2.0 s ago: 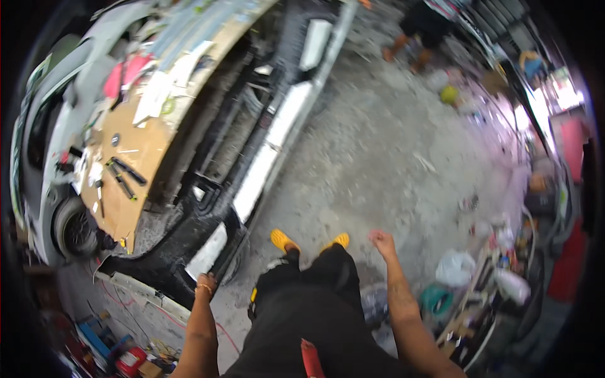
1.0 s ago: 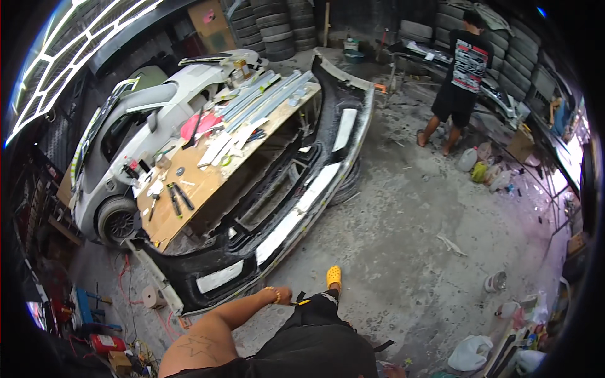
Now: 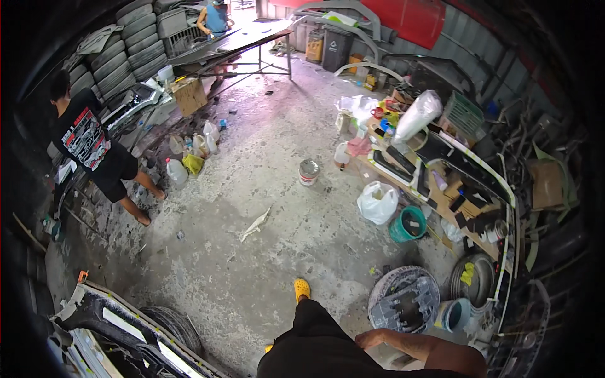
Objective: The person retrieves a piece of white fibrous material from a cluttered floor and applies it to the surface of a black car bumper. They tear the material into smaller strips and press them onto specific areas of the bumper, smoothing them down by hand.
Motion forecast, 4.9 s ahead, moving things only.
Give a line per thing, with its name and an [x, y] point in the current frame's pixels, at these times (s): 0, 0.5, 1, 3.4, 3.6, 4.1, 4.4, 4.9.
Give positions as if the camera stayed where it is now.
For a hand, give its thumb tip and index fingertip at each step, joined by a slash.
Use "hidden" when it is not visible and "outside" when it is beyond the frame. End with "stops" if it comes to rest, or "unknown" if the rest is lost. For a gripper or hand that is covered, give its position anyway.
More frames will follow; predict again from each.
left hand: [251, 338]/[251, 338] [270, 365]/[268, 363] [220, 311]/[221, 317] [277, 77]/[277, 78] [293, 65]/[293, 66] [334, 57]/[332, 59] [348, 64]/[347, 65] [366, 96]/[372, 100]
right hand: [358, 349]/[352, 349] [333, 279]/[332, 279] [292, 213]/[293, 215] [343, 89]/[343, 91] [321, 94]/[320, 97] [341, 83]/[341, 85] [345, 74]/[344, 76] [336, 63]/[334, 64]

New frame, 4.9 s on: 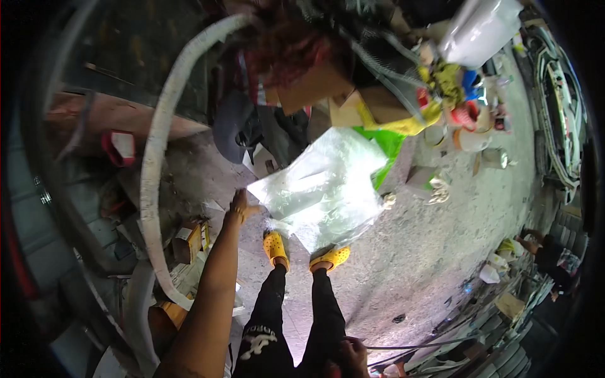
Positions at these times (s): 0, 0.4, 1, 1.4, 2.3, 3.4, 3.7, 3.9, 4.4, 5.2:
long white fiberglass mat strip: hidden hidden hidden hidden [384, 149] [393, 172] [427, 171] [428, 169] [489, 191] [532, 214]
translucent white plastic sheet: [323, 189] [333, 185] [329, 210] [328, 207] [311, 192] [311, 192] [311, 192] [311, 192] [311, 192] hidden
left hand: [261, 209]/[247, 188] [295, 195]/[289, 194] [337, 271]/[331, 251] [327, 278]/[323, 247] [247, 169]/[242, 160] [375, 158]/[376, 159] [391, 162]/[395, 162] [402, 161]/[401, 151] [493, 187]/[482, 160] [532, 209]/[526, 195]
right hand: [346, 343]/[345, 340] [332, 308]/[335, 303] [355, 245]/[353, 240] [352, 241]/[349, 233] [342, 246]/[343, 233] [391, 232]/[383, 231] [377, 234]/[368, 234] [388, 247]/[378, 244] [396, 321]/[388, 320] [451, 315]/[445, 313]

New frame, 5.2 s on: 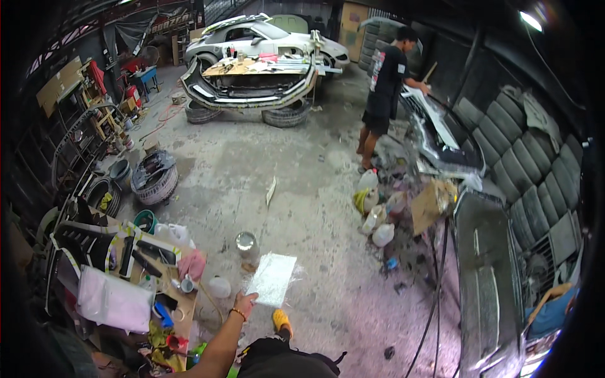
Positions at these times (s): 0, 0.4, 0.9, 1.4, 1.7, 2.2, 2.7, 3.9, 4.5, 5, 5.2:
long white fiberglass mat strip: [272, 279] [307, 210] [329, 180] [333, 153] [311, 131] [272, 89] [252, 75] [251, 57] stops
left hand: [258, 294]/[251, 285] [291, 221]/[281, 218] [283, 197]/[282, 203] [213, 222]/[214, 226] [223, 158]/[223, 162] [240, 95]/[239, 97] [248, 74]/[246, 76] [248, 61]/[250, 61] [249, 59]/[251, 62] stops
right hand: [355, 374]/[351, 377] [345, 254]/[341, 257] [332, 185]/[332, 189] [338, 164]/[340, 165] [318, 138]/[319, 141] [275, 92]/[276, 96] [254, 78]/[255, 81] [261, 62]/[257, 63] stops

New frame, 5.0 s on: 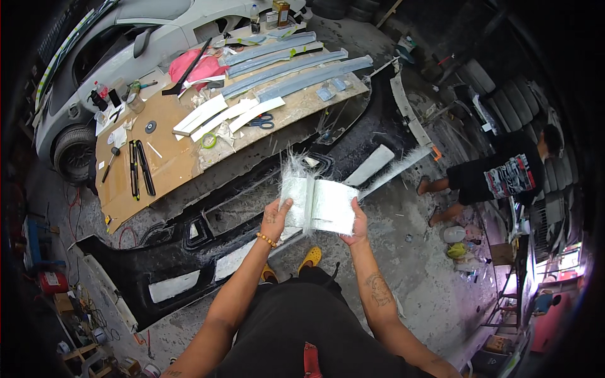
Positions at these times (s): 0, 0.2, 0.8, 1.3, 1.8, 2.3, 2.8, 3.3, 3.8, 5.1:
long white fiberglass mat strip: [318, 204] [322, 208] [316, 203] [313, 202] [314, 208] [313, 213] [317, 216] [311, 212] [310, 231] [268, 216]
left hand: [293, 202]/[294, 201] [312, 210]/[307, 203] [262, 201]/[266, 196] [240, 202]/[245, 197] [296, 203]/[295, 208] [314, 219]/[304, 207] [300, 219]/[303, 208] [275, 215]/[281, 206] [298, 235]/[294, 224] [228, 256]/[223, 258]
right hand: [355, 198]/[337, 194] [339, 199]/[320, 199] [380, 195]/[361, 191] [399, 193]/[381, 189] [341, 196]/[327, 199] [319, 206]/[312, 205] [333, 208]/[323, 207] [350, 206]/[337, 202] [317, 228]/[322, 210] [304, 195]/[306, 188]

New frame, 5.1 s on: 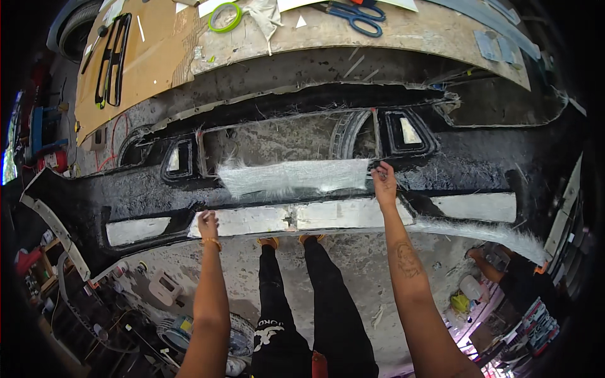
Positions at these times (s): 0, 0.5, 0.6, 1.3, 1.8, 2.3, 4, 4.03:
small white fiberglass piece: hidden hidden hidden [289, 199] [276, 209] [322, 197] hidden hidden
red-handled scissors: hidden hidden hidden [372, 181] [372, 181] [397, 188] [200, 242] [198, 244]
left hand: [215, 213]/[209, 210] [300, 223]/[301, 221] [300, 225]/[301, 223] [288, 217]/[289, 210] [272, 231]/[270, 222] [317, 227]/[299, 215] [208, 264]/[214, 265] [207, 265]/[212, 266]
right hand: [365, 174]/[374, 163] [343, 183]/[353, 177] [340, 187]/[348, 184] [369, 186]/[367, 181] [367, 187]/[369, 175] [420, 204]/[425, 202] [306, 187]/[297, 181] [304, 190]/[295, 185]

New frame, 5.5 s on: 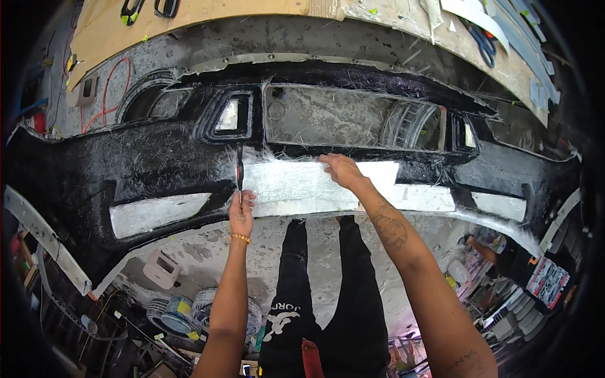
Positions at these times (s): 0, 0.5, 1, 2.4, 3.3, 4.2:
long white fiberglass mat strip: [317, 180] [339, 174] [353, 91] [317, 114] [310, 113] [317, 105]
red-handled scissors: [240, 174] [229, 187] [242, 186] [217, 139] [200, 132] [200, 132]
left hand: [247, 194]/[250, 194] [237, 206]/[243, 205] [255, 218]/[261, 217] [223, 167]/[221, 175] [266, 159]/[260, 159] [297, 125]/[288, 125]
right hand: [327, 173]/[320, 159] [364, 177]/[347, 158] [415, 92]/[400, 59] [305, 155]/[324, 150] [306, 164]/[318, 158] [336, 105]/[340, 107]

